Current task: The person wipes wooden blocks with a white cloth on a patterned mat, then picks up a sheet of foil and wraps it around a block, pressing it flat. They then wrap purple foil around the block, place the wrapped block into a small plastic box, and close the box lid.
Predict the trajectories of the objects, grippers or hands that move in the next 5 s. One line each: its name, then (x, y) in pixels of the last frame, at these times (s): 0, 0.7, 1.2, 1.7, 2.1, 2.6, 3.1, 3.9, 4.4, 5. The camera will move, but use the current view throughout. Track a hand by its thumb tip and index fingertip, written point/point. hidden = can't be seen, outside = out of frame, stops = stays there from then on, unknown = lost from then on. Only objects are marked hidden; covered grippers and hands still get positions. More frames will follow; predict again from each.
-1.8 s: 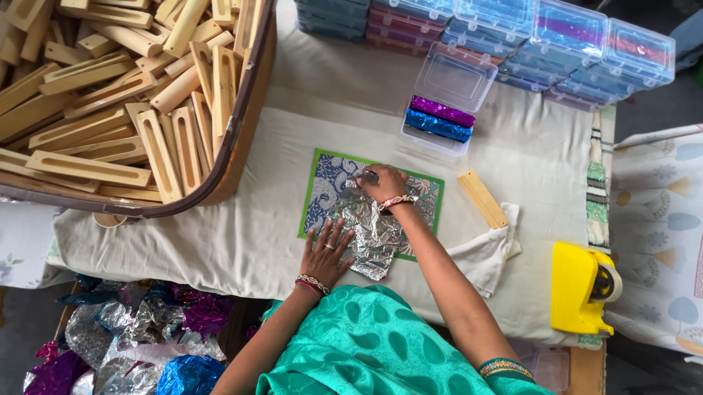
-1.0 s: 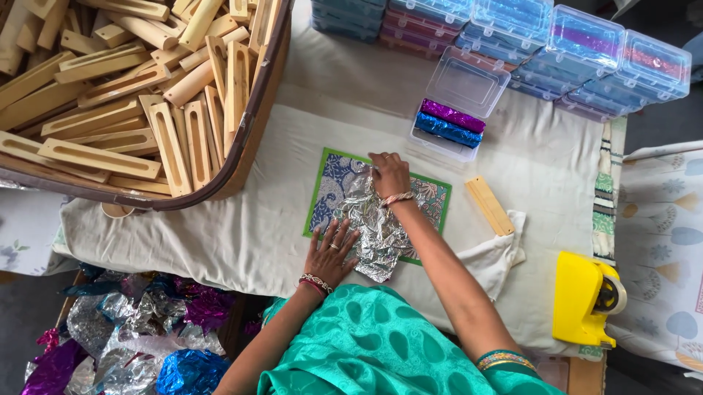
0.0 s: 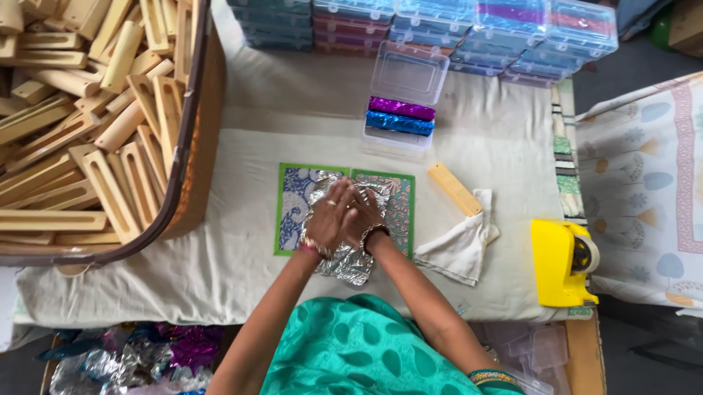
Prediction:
wooden block: (454, 190) (454, 190) (454, 190) (452, 188) (448, 185) (346, 197) (346, 199) (349, 202) (353, 201) (362, 205)
left hand: (350, 208)/(348, 183) (354, 222)/(339, 180) (353, 221)/(338, 179) (353, 223)/(339, 180) (353, 224)/(338, 180) (351, 227)/(330, 180) (339, 226)/(306, 178) (338, 226)/(311, 178) (336, 219)/(314, 178) (344, 186)/(334, 163)
right hand: (337, 220)/(334, 189) (365, 216)/(389, 185) (358, 271)/(358, 241) (449, 201)/(463, 178) (450, 200)/(458, 179) (361, 212)/(359, 190) (361, 212)/(359, 190) (374, 201)/(384, 181) (383, 198)/(391, 183) (386, 192)/(388, 187)

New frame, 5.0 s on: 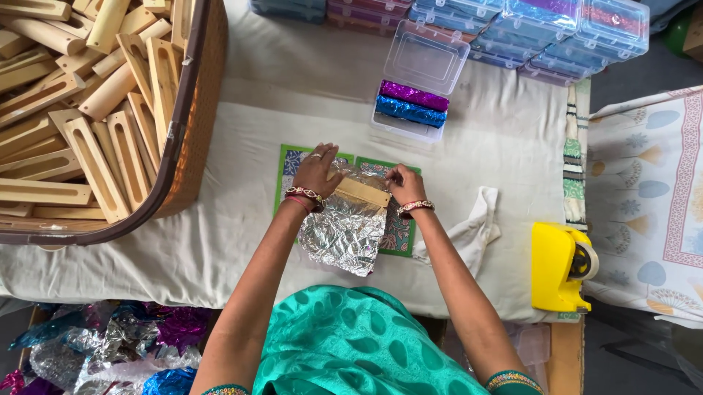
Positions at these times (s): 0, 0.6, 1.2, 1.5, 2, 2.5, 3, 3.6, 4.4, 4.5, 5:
left hand: (343, 173)/(335, 147) (341, 185)/(340, 157) (338, 193)/(336, 180) (336, 202)/(335, 190) (318, 215)/(326, 203) (330, 209)/(333, 185) (334, 207)/(331, 182) (339, 215)/(332, 189) (335, 213)/(330, 192) (335, 213)/(331, 191) (317, 219)/(310, 198)
right hand: (386, 182)/(388, 177) (387, 195)/(383, 190) (383, 204)/(385, 200) (377, 209)/(389, 205) (374, 217)/(380, 198) (373, 218)/(378, 199) (373, 219)/(377, 199) (373, 220)/(378, 200) (368, 218)/(376, 196) (369, 221)/(374, 200) (368, 225)/(372, 208)

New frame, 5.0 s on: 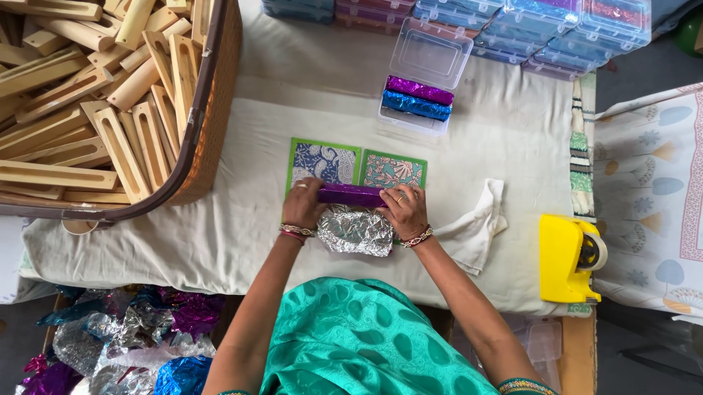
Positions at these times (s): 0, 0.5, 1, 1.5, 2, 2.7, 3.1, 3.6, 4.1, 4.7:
purple and silver foil sheet: (355, 216) (361, 215) (361, 215) (353, 214) (361, 212) (363, 207) (352, 198) stops
left hand: (327, 205)/(321, 184) (346, 207)/(341, 181) (342, 206)/(337, 190) (306, 203)/(308, 182) (348, 202)/(344, 187) (346, 209)/(344, 179) (299, 190)/(299, 177) (334, 180)/(317, 177) (323, 184)/(319, 159) (308, 163)/(311, 160)

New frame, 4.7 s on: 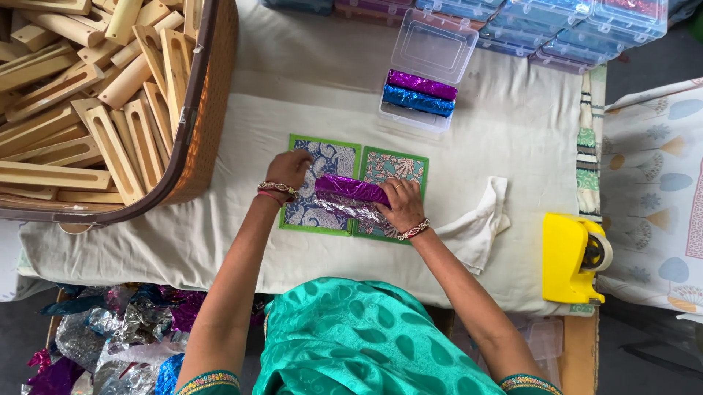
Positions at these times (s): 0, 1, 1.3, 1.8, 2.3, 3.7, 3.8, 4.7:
left hand: (308, 162)/(311, 159) (306, 170)/(311, 154) (341, 193)/(337, 181) (340, 197)/(339, 181) (304, 192)/(304, 189) (340, 206)/(341, 178) (338, 203)/(339, 187) (321, 215)/(325, 180)
right hand: (376, 206)/(380, 185) (375, 207)/(379, 185) (377, 206)/(381, 186) (371, 209)/(379, 184) (373, 210)/(377, 189) (372, 209)/(378, 190) (372, 210)/(378, 190) (368, 219)/(373, 195)

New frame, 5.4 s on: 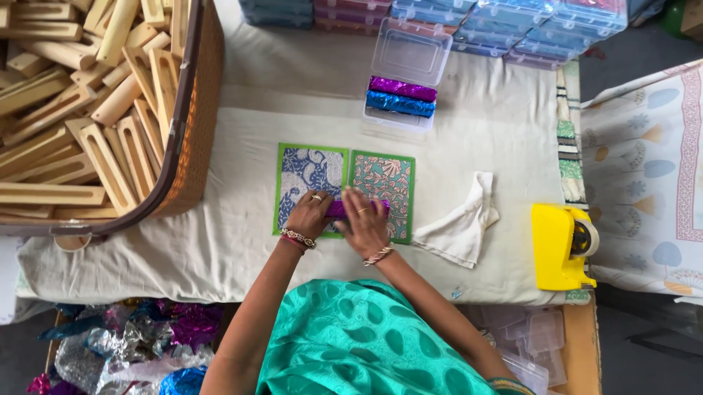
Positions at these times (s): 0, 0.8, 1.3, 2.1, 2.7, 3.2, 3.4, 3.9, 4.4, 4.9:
purple and silver foil sheet: (354, 208) (341, 204) (343, 199) (335, 196) (356, 184) (404, 116) (405, 103) (399, 104) (403, 110) (397, 113)
left hand: (332, 219)/(332, 198) (317, 215)/(323, 189) (304, 205)/(293, 178) (332, 193)/(340, 196) (354, 191)/(353, 185) (358, 141)/(353, 131) (360, 127)/(352, 113) (378, 122)/(384, 92) (376, 127)/(381, 98) (371, 128)/(377, 101)
right hand: (339, 220)/(350, 191) (362, 217)/(359, 195) (364, 217)/(364, 193) (352, 221)/(358, 197) (368, 208)/(370, 188) (420, 132)/(424, 112) (423, 117)/(426, 97) (413, 118)/(411, 97) (436, 116)/(439, 116) (424, 118)/(430, 116)

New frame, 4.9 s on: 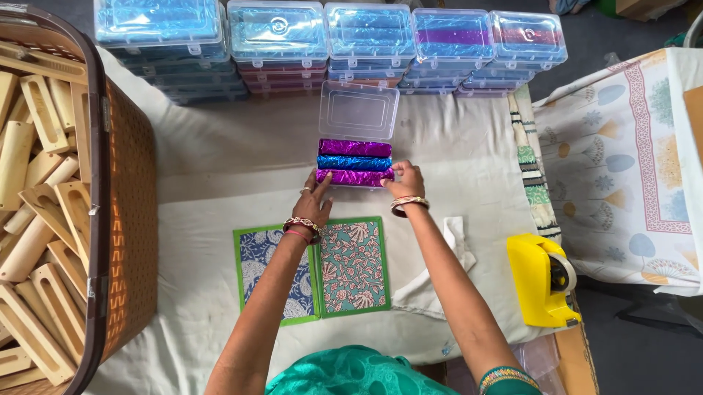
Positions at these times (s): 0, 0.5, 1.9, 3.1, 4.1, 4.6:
left hand: (330, 200)/(330, 171) (330, 200)/(320, 168) (320, 204)/(320, 170) (326, 183)/(318, 164) (325, 190)/(315, 159) (325, 198)/(317, 162)
right hand: (385, 178)/(391, 173) (390, 185)/(389, 171) (391, 173)/(385, 161) (399, 180)/(399, 174) (396, 166)/(400, 160) (417, 101)/(402, 105)

